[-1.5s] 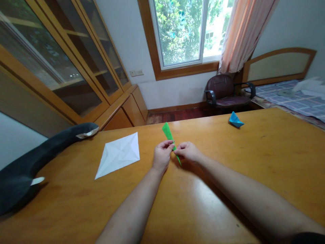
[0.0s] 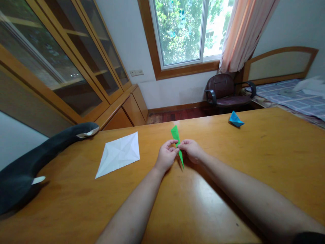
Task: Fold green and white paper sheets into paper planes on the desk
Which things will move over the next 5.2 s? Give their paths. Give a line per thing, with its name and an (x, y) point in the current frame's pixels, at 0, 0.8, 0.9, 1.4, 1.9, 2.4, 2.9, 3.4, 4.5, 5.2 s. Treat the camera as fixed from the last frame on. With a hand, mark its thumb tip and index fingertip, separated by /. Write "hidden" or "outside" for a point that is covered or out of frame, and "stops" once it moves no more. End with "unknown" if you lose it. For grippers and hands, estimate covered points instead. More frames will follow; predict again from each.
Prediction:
green paper plane: (177, 141) (180, 144) (180, 144) (184, 152) (178, 145) (178, 146) (182, 141) (183, 140) (191, 136) (192, 137)
left hand: (181, 150)/(178, 142) (183, 152)/(178, 145) (184, 154)/(179, 146) (186, 160)/(182, 151) (178, 154)/(176, 148) (178, 153)/(180, 149) (183, 147)/(182, 151) (183, 146)/(181, 152) (183, 149)/(182, 156) (181, 153)/(180, 162)
right hand: (176, 147)/(181, 148) (180, 147)/(184, 146) (180, 145)/(184, 145) (186, 136)/(191, 138) (181, 140)/(182, 143) (179, 146)/(180, 146) (180, 144)/(183, 142) (179, 144)/(182, 145) (189, 135)/(194, 137) (189, 135)/(194, 136)

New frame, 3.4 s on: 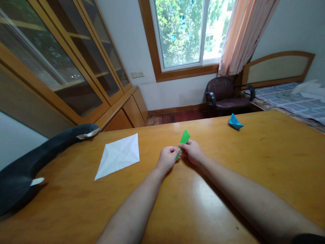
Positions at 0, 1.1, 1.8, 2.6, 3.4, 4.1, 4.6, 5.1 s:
green paper plane: (183, 142) (191, 139) (192, 139) (190, 142) (192, 147) (186, 137) stops
left hand: (183, 148)/(181, 154) (183, 151)/(182, 158) (180, 155)/(179, 164) (181, 140)/(179, 140) (191, 154)/(186, 153) (188, 144)/(184, 143) (186, 143)/(184, 139) (187, 144)/(186, 140)
right hand: (179, 145)/(182, 147) (189, 137)/(193, 139) (189, 137)/(194, 138) (189, 139)/(192, 140) (205, 128)/(208, 132) (185, 142)/(186, 142) stops

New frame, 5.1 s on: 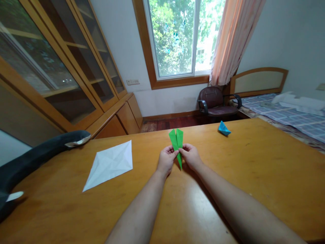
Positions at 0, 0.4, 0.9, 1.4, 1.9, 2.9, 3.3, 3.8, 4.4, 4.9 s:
green paper plane: (177, 144) (172, 142) (164, 142) (170, 135) (213, 122) (214, 128) stops
white creased paper sheet: (111, 163) (111, 163) (111, 163) (111, 163) (111, 163) (111, 163) (111, 163) (111, 163) (111, 161) (120, 160)
left hand: (180, 150)/(179, 147) (177, 149)/(175, 148) (172, 146)/(169, 146) (172, 145)/(169, 145) (175, 147)/(171, 146) (176, 148)/(172, 147) (180, 152)/(177, 150) (151, 155)/(145, 149) (129, 171)/(115, 155) (124, 167)/(125, 163)
right hand: (177, 149)/(178, 149) (176, 152)/(176, 145) (177, 152)/(177, 154) (182, 148)/(184, 148) (217, 135)/(218, 135) (219, 137)/(220, 137) (195, 143)/(195, 139) (193, 147)/(190, 146) stops

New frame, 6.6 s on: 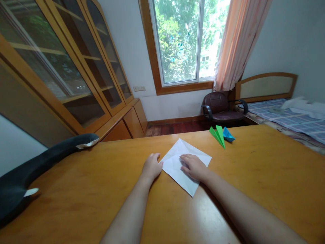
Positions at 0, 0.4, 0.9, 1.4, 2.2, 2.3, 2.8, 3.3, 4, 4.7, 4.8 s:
white creased paper sheet: (185, 163) (184, 165) (183, 166) (183, 165) (178, 158) (178, 158) (177, 157) (176, 154) (176, 158) (177, 154) (176, 154)
left hand: (162, 161)/(161, 155) (181, 175)/(179, 162) (175, 189)/(177, 161) (173, 179)/(182, 170) (163, 168)/(169, 162) (162, 167)/(168, 160) (160, 165)/(165, 163) (164, 161)/(166, 155) (163, 162)/(166, 159) (177, 162)/(178, 157) (176, 162)/(177, 156)
right hand: (182, 168)/(179, 159) (183, 167)/(179, 156) (190, 166)/(186, 159) (190, 165)/(185, 158) (188, 167)/(185, 156) (189, 168)/(186, 155) (196, 164)/(190, 161) (195, 159)/(190, 155) (193, 160)/(191, 162) (180, 166)/(177, 165) (177, 169)/(174, 162)

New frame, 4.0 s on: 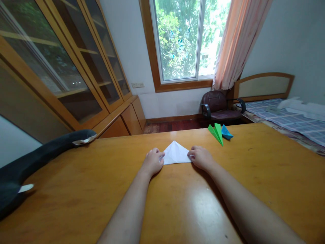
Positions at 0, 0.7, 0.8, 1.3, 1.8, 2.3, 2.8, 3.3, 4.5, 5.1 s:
left hand: (162, 159)/(165, 156) (176, 158)/(177, 154) (175, 158)/(175, 153) (174, 159)/(170, 150) (165, 161)/(160, 148) (166, 158)/(163, 150) (172, 160)/(172, 154) (179, 164)/(179, 164) (182, 168)/(181, 161) (156, 174)/(152, 177)
right hand: (192, 157)/(190, 159) (179, 162)/(176, 162) (176, 165)/(173, 159) (176, 172)/(177, 156) (187, 161)/(190, 150) (189, 156)/(187, 155) (180, 164)/(180, 165) (181, 162)/(183, 163) (185, 157)/(181, 157) (185, 157)/(182, 157)

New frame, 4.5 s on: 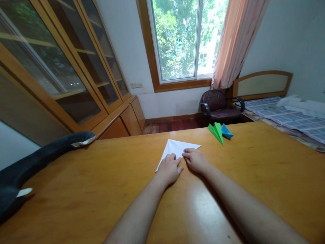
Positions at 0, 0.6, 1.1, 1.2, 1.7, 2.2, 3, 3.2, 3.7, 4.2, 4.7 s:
white creased paper sheet: (175, 150) (174, 152) (175, 151) (175, 151) (173, 150) (174, 151) (167, 141) (168, 143) (172, 147) (176, 150) (178, 153)
left hand: (183, 168)/(182, 161) (156, 175)/(153, 178) (164, 158)/(161, 154) (166, 159)/(162, 152) (167, 158)/(164, 154) (167, 158)/(167, 149) (159, 153)/(163, 148) (163, 156)/(168, 150) (174, 163)/(178, 162) (184, 174)/(186, 170) (169, 178)/(169, 157)
right hand: (185, 157)/(182, 157) (185, 157)/(182, 157) (186, 158)/(182, 157) (186, 158)/(182, 156) (185, 157)/(181, 157) (185, 157)/(182, 158) (188, 155)/(181, 147) (188, 156)/(181, 145) (182, 161)/(177, 158) (181, 168)/(176, 164) (192, 164)/(181, 163)

